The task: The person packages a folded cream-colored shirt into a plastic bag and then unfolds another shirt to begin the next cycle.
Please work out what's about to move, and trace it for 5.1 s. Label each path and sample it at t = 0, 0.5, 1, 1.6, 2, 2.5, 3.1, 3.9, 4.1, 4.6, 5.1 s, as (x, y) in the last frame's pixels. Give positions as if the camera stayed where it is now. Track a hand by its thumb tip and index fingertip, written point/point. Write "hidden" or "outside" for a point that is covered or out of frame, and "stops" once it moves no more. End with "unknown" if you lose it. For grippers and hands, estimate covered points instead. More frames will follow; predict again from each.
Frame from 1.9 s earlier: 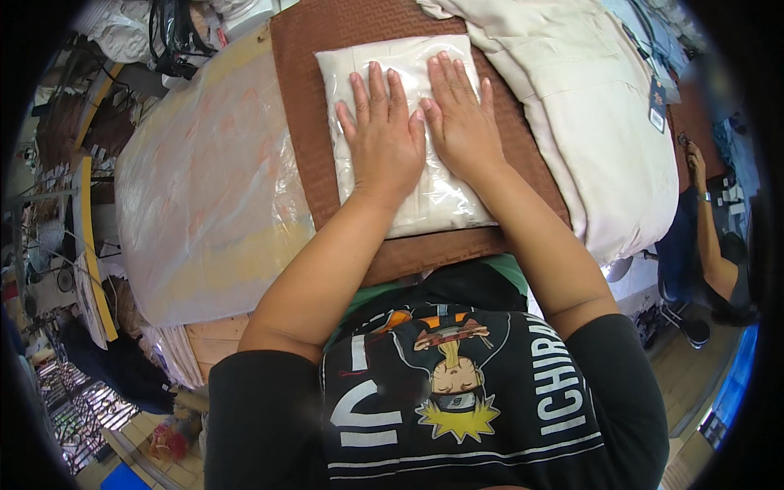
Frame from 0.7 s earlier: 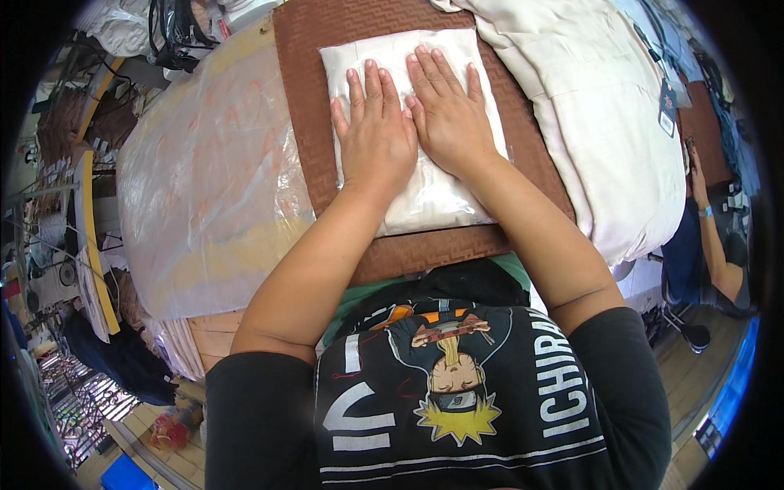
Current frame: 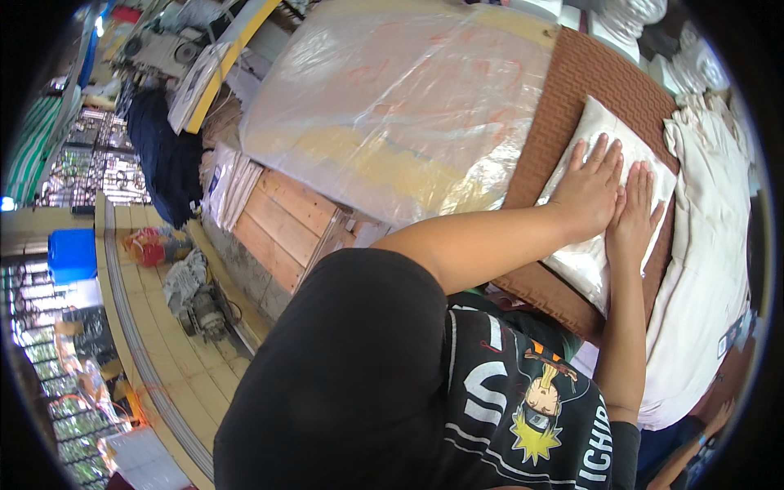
folded cream shirt in clear plastic bag: (609, 202) (609, 202) (609, 202) (609, 202) (609, 202) (609, 202) (609, 202) (604, 212) (608, 212) (629, 190) (675, 201)
left hand: (620, 196)/(620, 157) (633, 196)/(628, 150) (613, 193)/(618, 151) (632, 170)/(629, 129) (619, 169)/(617, 135) (587, 214)/(599, 173) (558, 176)/(549, 142) (520, 222)/(503, 220) (535, 232)/(515, 237) (605, 204)/(618, 179) (694, 74)/(684, 60)
right hand: (625, 191)/(637, 164) (635, 195)/(649, 171) (623, 194)/(642, 173) (646, 175)/(660, 152) (626, 178)/(640, 156) (607, 231)/(630, 203) (645, 260)/(667, 236) (545, 271)/(562, 243) (539, 266)/(556, 238) (623, 264)/(667, 232) unknown

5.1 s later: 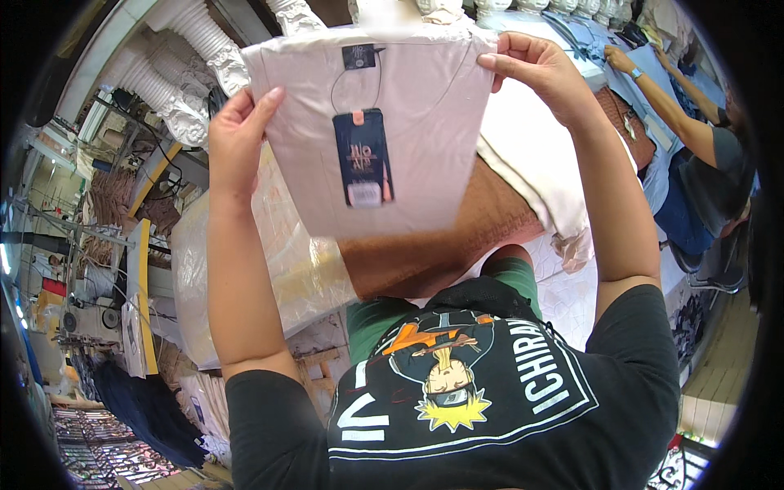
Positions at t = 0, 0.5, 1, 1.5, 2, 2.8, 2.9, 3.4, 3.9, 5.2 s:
folded cream shirt in clear plastic bag: (374, 129) (395, 200) (395, 200) (404, 212) (399, 205) (405, 210) (405, 210) (407, 211) (408, 211) (407, 204)
left hand: (281, 92)/(284, 87) (261, 166)/(269, 165) (323, 164)/(317, 167) (334, 162)/(317, 158) (407, 236)/(376, 200) (356, 241)/(354, 242) (342, 225)/(338, 228) (337, 164)/(340, 168) (331, 174)/(334, 176) (394, 151)/(375, 133)
right hand: (481, 66)/(484, 71) (558, 331)/(531, 340) (469, 171)/(459, 171) (426, 132)/(427, 117) (421, 203)/(425, 170) (473, 242)/(479, 257) (476, 234)/(486, 246) (428, 135)/(434, 141) (436, 135)/(441, 135) (465, 244)/(456, 258)

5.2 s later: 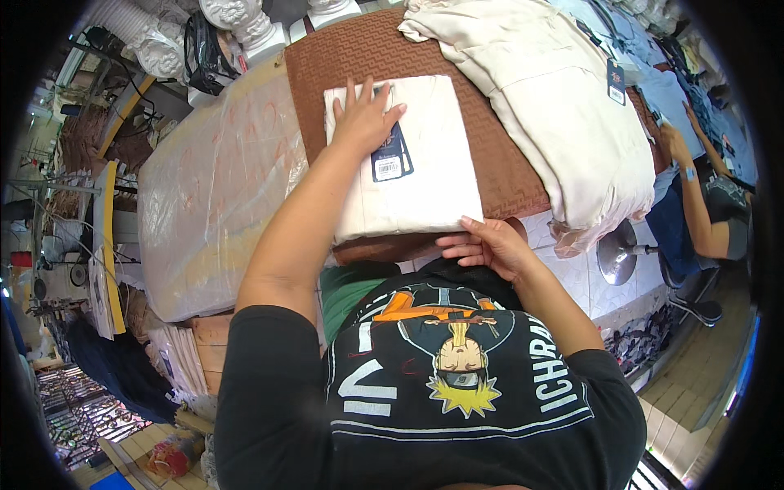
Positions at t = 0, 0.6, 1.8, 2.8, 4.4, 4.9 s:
folded cream shirt in clear plastic bag: (404, 159) (429, 162) (209, 206) (279, 229) (103, 293) (103, 293)
left hand: (397, 97)/(377, 73) (347, 136)/(344, 134) (164, 242)/(165, 209) (264, 275)/(284, 259) (106, 325)/(107, 331) (102, 323)/(101, 329)
right hand: (466, 218)/(451, 229) (500, 201)/(492, 199) (357, 163)/(320, 162) (311, 215)/(309, 207) (318, 180)/(298, 157) (322, 178)/(301, 156)

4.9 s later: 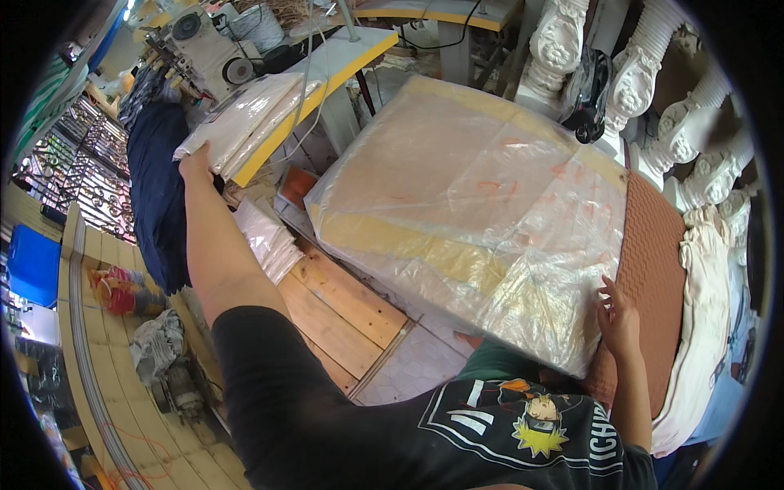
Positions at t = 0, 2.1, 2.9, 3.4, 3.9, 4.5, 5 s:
folded cream shirt in clear plastic bag: (240, 116) hidden hidden hidden hidden (279, 107) (279, 107)

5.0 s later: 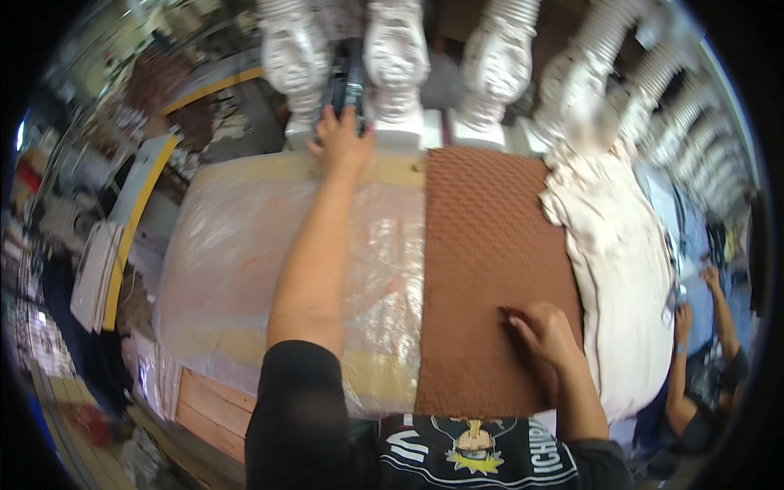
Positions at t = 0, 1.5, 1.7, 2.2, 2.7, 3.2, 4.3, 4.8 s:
loose cream shirt with navy hang tags: (625, 276) (625, 276) (625, 276) (625, 276) (653, 238) (649, 244) (658, 303) (645, 299)
left hand: (367, 135)/(347, 110) (473, 388)/(483, 384) (474, 390)/(483, 387) (487, 389)/(495, 385) (490, 391)/(497, 388) (479, 393)/(487, 390) (483, 396)/(495, 393) (612, 284)/(616, 262)
right hand: (513, 320)/(510, 307) (634, 307)/(640, 297) (658, 298)/(663, 291) (663, 302)/(666, 297) (676, 278)/(676, 276) (663, 289)/(666, 297) (654, 318)/(651, 312) (645, 315)/(650, 305)

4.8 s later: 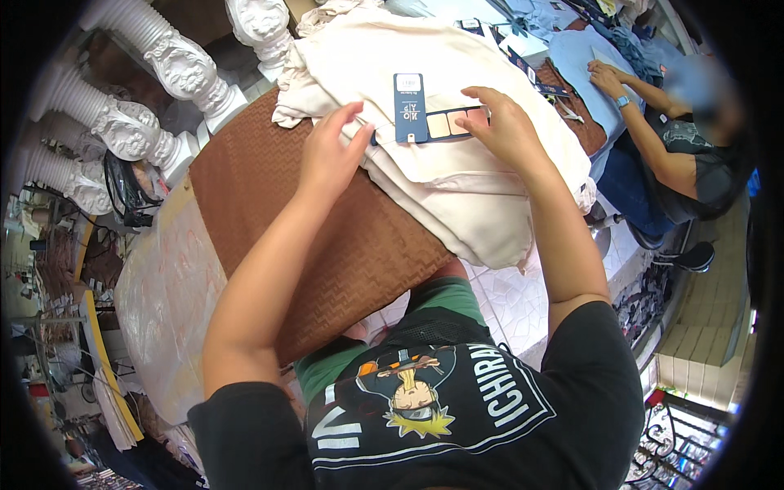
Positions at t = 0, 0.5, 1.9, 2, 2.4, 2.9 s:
loose cream shirt with navy hang tags: (447, 104) (434, 119) (342, 257) (361, 403) (328, 295) (305, 284)
left hand: (368, 127)/(357, 105) (292, 159)/(303, 140) unknown
right hand: (465, 118)/(467, 103) (441, 237)/(432, 212) unknown

